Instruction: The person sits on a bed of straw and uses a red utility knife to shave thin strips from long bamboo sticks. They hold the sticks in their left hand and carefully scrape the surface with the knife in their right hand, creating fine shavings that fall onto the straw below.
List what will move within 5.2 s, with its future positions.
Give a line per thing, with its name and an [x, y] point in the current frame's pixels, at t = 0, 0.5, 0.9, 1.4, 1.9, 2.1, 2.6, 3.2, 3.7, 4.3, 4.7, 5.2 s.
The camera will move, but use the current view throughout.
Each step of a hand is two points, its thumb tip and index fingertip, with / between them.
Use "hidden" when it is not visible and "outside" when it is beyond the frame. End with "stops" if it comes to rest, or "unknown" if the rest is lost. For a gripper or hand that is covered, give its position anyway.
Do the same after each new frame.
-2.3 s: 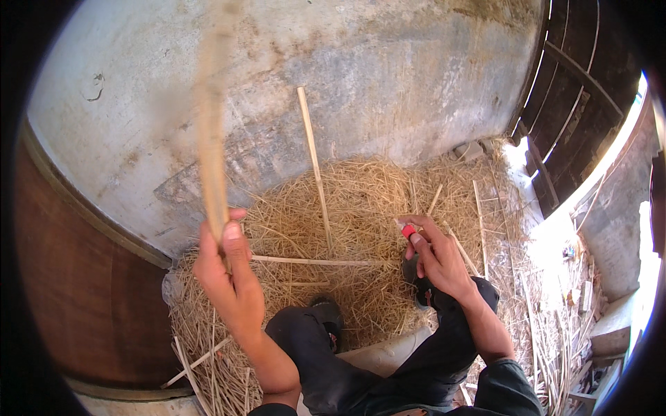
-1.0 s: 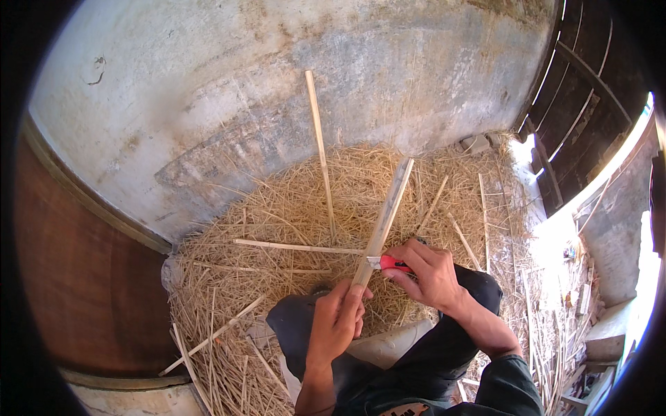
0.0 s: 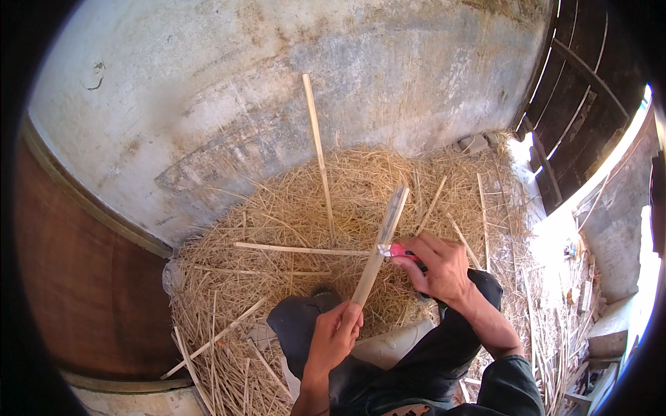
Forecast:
long flat bamboo stick: [380, 250] [360, 270] [374, 246] [375, 249] [361, 253] [369, 246] [379, 260] [293, 253] [362, 242] [410, 265] [400, 223] [403, 199]
red utility knife: [407, 253] [425, 234] [387, 280] [391, 277] [403, 259] [388, 277] [411, 240] [403, 264] [431, 231] [466, 227] [438, 248] [395, 277]
left hand: [354, 304]/[359, 325] [340, 319]/[347, 338] [354, 299]/[363, 316] [352, 306]/[360, 324] [338, 308]/[348, 324] [346, 304]/[355, 317] [354, 311]/[354, 330] [288, 306]/[294, 308] [326, 308]/[337, 290] [363, 333]/[359, 313] [351, 308]/[369, 302] [365, 295]/[367, 282]
right hand: [390, 267]/[395, 252] [414, 238]/[418, 228] [375, 290]/[380, 273] [383, 280]/[387, 268] [391, 267]/[393, 252] [377, 286]/[377, 272] [402, 245]/[401, 235] [398, 270]/[395, 260] [427, 225]/[408, 214] [458, 206]/[439, 203] [432, 241]/[420, 222] [383, 287]/[386, 268]

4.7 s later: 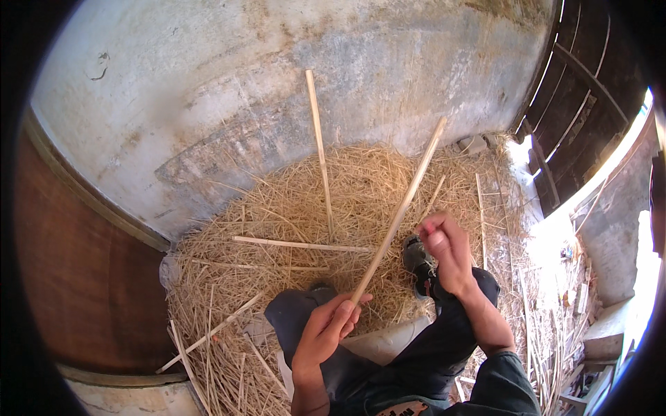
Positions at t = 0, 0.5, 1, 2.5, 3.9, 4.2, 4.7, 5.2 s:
long flat bamboo stick: [400, 216] [403, 193] [400, 201] [356, 248] [387, 207] [386, 212] [384, 221] [382, 256]
red utility knife: [437, 241] [394, 269] [401, 261] [436, 205] [388, 268] [390, 265] [396, 256] [422, 217]
left hand: [350, 300]/[367, 295] [364, 287]/[365, 275] [361, 293]/[363, 280] [324, 326]/[341, 322] [352, 302]/[364, 296] [349, 307]/[361, 300] [344, 314]/[357, 307] [343, 337]/[352, 330]
right hand: [431, 234]/[419, 216] [382, 279]/[385, 260] [387, 270]/[392, 252] [429, 202]/[433, 200] [378, 276]/[381, 260] [378, 273]/[382, 256] [380, 264]/[385, 248] [411, 216]/[416, 204]

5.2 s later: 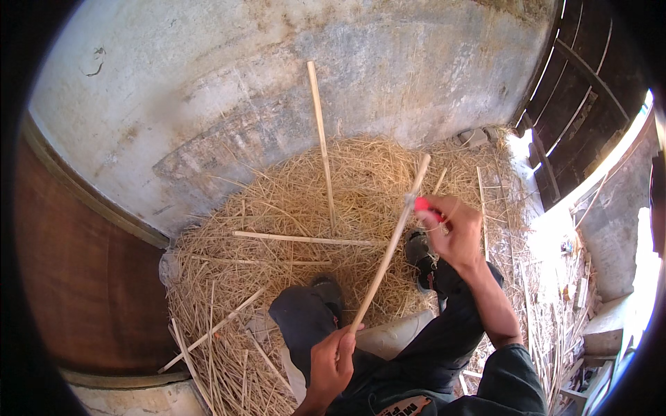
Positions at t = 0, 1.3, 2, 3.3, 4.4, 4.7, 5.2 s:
long flat bamboo stick: [389, 250] [406, 238] [400, 202] [392, 209] [367, 243] [376, 210] [388, 204]
red utility knife: [431, 210] [436, 223] [403, 259] [397, 261] [438, 209] [396, 266] [393, 268]
left hand: [350, 334]/[359, 326] [373, 296]/[378, 286] [370, 278]/[379, 269] [365, 289]/[366, 280] [342, 315]/[352, 305] [354, 296]/[359, 283] [365, 289]/[364, 274]
right hand: [420, 210]/[424, 197] [415, 224]/[404, 217] [389, 269]/[394, 250] [385, 270]/[391, 253] [426, 210]/[429, 200] [383, 276]/[386, 258] [379, 278]/[383, 260]

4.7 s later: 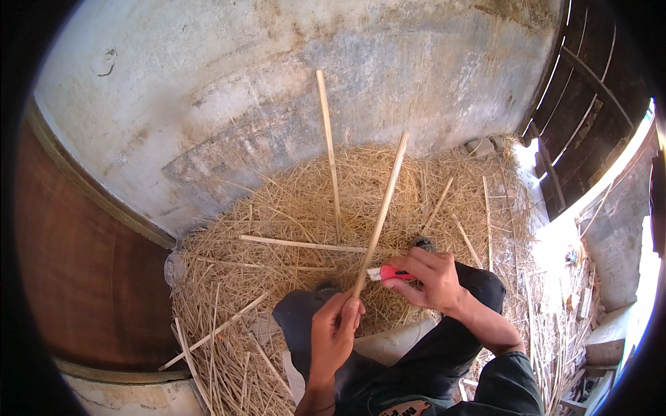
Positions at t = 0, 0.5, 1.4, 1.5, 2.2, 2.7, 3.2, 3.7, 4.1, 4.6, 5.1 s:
long flat bamboo stick: [381, 218] [393, 212] [390, 270] [383, 281] [387, 213] [396, 234] [379, 263] [381, 224] [382, 221] [377, 227] [378, 227]
red utility knife: [399, 274] [395, 275] [449, 217] [476, 194] [390, 278] [421, 237] [454, 206] [398, 272] [394, 273] stops
left hand: [356, 301]/[362, 289] [368, 295]/[367, 280] [354, 340]/[355, 327] [348, 346]/[349, 335] [363, 295]/[361, 282] [369, 308]/[366, 293] [354, 325]/[364, 320] [361, 298]/[372, 297] [362, 296]/[371, 305] [356, 304]/[367, 312] [358, 305]/[367, 313]
right hand: [385, 283]/[389, 265] [381, 284]/[386, 267] [438, 211]/[443, 201] [460, 191]/[464, 185] [378, 288]/[381, 269] [407, 240]/[410, 227] [441, 205]/[445, 200] [385, 281]/[389, 263] [381, 283]/[387, 264] stops

